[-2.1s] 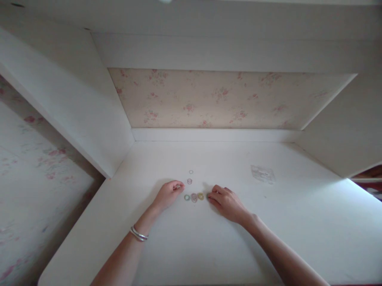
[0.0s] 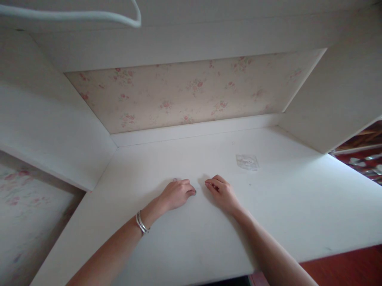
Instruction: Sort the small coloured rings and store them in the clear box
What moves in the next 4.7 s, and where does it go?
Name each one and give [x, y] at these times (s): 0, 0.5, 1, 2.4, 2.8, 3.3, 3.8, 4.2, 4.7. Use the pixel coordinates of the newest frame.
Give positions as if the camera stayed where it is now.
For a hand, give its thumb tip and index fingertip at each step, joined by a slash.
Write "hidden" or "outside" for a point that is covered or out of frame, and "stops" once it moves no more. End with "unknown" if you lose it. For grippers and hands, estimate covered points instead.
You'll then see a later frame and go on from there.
thin grey ring: [174, 182] [174, 182] [174, 182] [174, 182] [175, 184] [189, 192] [193, 192] hidden hidden
left hand: [194, 191]/[195, 194] [163, 184]/[165, 184] [162, 185]/[165, 186] [167, 187]/[169, 187] [175, 185]/[176, 188] [188, 192]/[189, 194] [193, 190]/[193, 193] [168, 183]/[168, 183] [166, 184]/[168, 186]
right hand: [208, 183]/[204, 185] [191, 184]/[188, 185] [174, 181]/[174, 184] [204, 187]/[201, 188] [206, 188]/[203, 189] [207, 188]/[203, 190] [207, 187]/[203, 190] [206, 187]/[203, 189] [224, 166]/[225, 163]

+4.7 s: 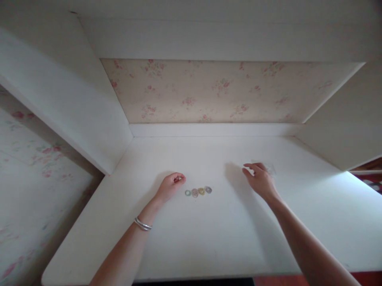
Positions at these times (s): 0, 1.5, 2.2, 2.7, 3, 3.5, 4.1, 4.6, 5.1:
clear compartment box: [264, 168] [184, 174] [186, 178] [189, 177] [186, 174] [188, 173] stops
clear box lid: [264, 167] [184, 171] [188, 175] [205, 165] [234, 171] [244, 173] [239, 177] stops
left hand: [185, 178]/[185, 180] [188, 186]/[180, 163] [192, 190]/[186, 169] [192, 187]/[186, 168] [191, 183]/[183, 165] [192, 181]/[184, 164] [191, 182]/[184, 166] [190, 181]/[184, 167] [189, 180]/[189, 171]
right hand: [244, 168]/[243, 166] [182, 176]/[184, 166] [188, 180]/[188, 171] [207, 165]/[203, 162] [238, 167]/[231, 167] [251, 169]/[248, 170] [247, 173]/[245, 175] [248, 175]/[245, 176] [239, 173]/[237, 172]

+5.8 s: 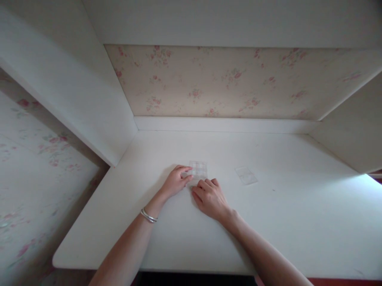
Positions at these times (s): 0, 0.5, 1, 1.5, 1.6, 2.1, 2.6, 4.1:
green ring: [192, 185] [193, 183] [196, 164] hidden hidden hidden hidden hidden
green ring: hidden [190, 189] [190, 189] [191, 188] [190, 189] [194, 168] [195, 162] hidden
left hand: [192, 176]/[193, 169] [186, 181]/[189, 183] [189, 193]/[192, 191] [190, 189]/[191, 191] [190, 186]/[190, 187] [193, 169]/[192, 170] [193, 162]/[193, 161] [189, 181]/[191, 181]
right hand: [194, 192]/[195, 194] [195, 184]/[194, 186] [197, 164]/[195, 166] [213, 170]/[210, 171] [214, 172]/[211, 173] [195, 192]/[193, 194] [195, 193]/[196, 196] [210, 167]/[209, 168]

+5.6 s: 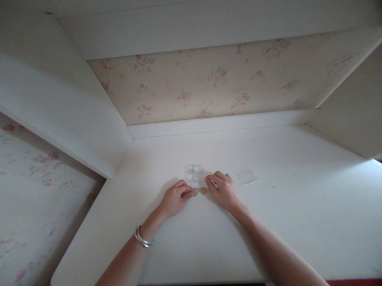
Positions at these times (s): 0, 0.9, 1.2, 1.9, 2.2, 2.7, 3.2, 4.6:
pink ring: [196, 191] [186, 174] hidden hidden hidden hidden hidden hidden
left hand: [193, 192]/[194, 195] [184, 175]/[187, 176] [187, 187]/[189, 189] [191, 197]/[194, 195] [192, 195]/[195, 193] [194, 196]/[194, 197] [191, 195]/[192, 195] [190, 186]/[192, 189]
right hand: [208, 179]/[205, 181] [198, 196]/[198, 199] [198, 192]/[195, 193] [196, 175]/[194, 176] [212, 174]/[209, 175] [208, 182]/[204, 183] [199, 195]/[196, 194] [201, 190]/[198, 191]

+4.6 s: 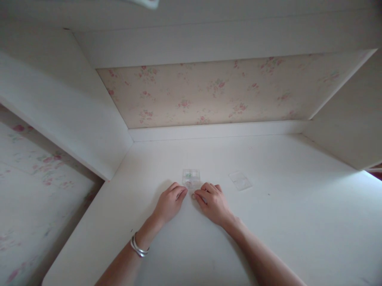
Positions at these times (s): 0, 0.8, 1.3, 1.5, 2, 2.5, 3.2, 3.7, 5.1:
left hand: [186, 190]/[188, 193] [191, 200]/[192, 204] [187, 190]/[190, 191] [187, 182]/[188, 183] [184, 186]/[187, 182] [186, 189]/[190, 188] [187, 190]/[191, 189] [192, 197]/[195, 196] [197, 200]/[200, 201]
right hand: [197, 195]/[194, 195] [196, 183]/[194, 183] [196, 195]/[194, 197] [195, 199]/[196, 203] [194, 201]/[194, 204] [194, 184]/[192, 183] [204, 191]/[202, 193] [201, 195]/[200, 197] [207, 180]/[206, 179]

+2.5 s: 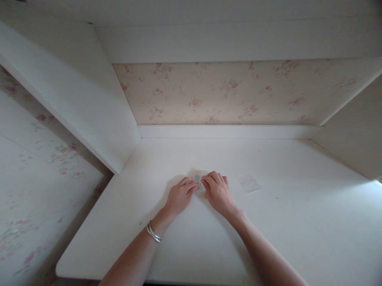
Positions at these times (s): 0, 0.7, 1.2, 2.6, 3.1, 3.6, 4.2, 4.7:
gold ring: hidden [208, 194] [208, 194] [208, 197] [205, 187] [209, 174] hidden hidden
left hand: [195, 187]/[199, 186] [196, 188]/[200, 187] [202, 194]/[204, 194] [207, 198]/[209, 199] [204, 189]/[205, 188] [208, 175]/[209, 176] [200, 189]/[204, 188] [206, 200]/[209, 200]
right hand: [204, 182]/[202, 182] [214, 190]/[212, 192] [211, 193]/[209, 196] [217, 179]/[215, 178] [213, 200]/[209, 200] [211, 200]/[211, 203] [212, 198]/[209, 200] [215, 183]/[212, 184]

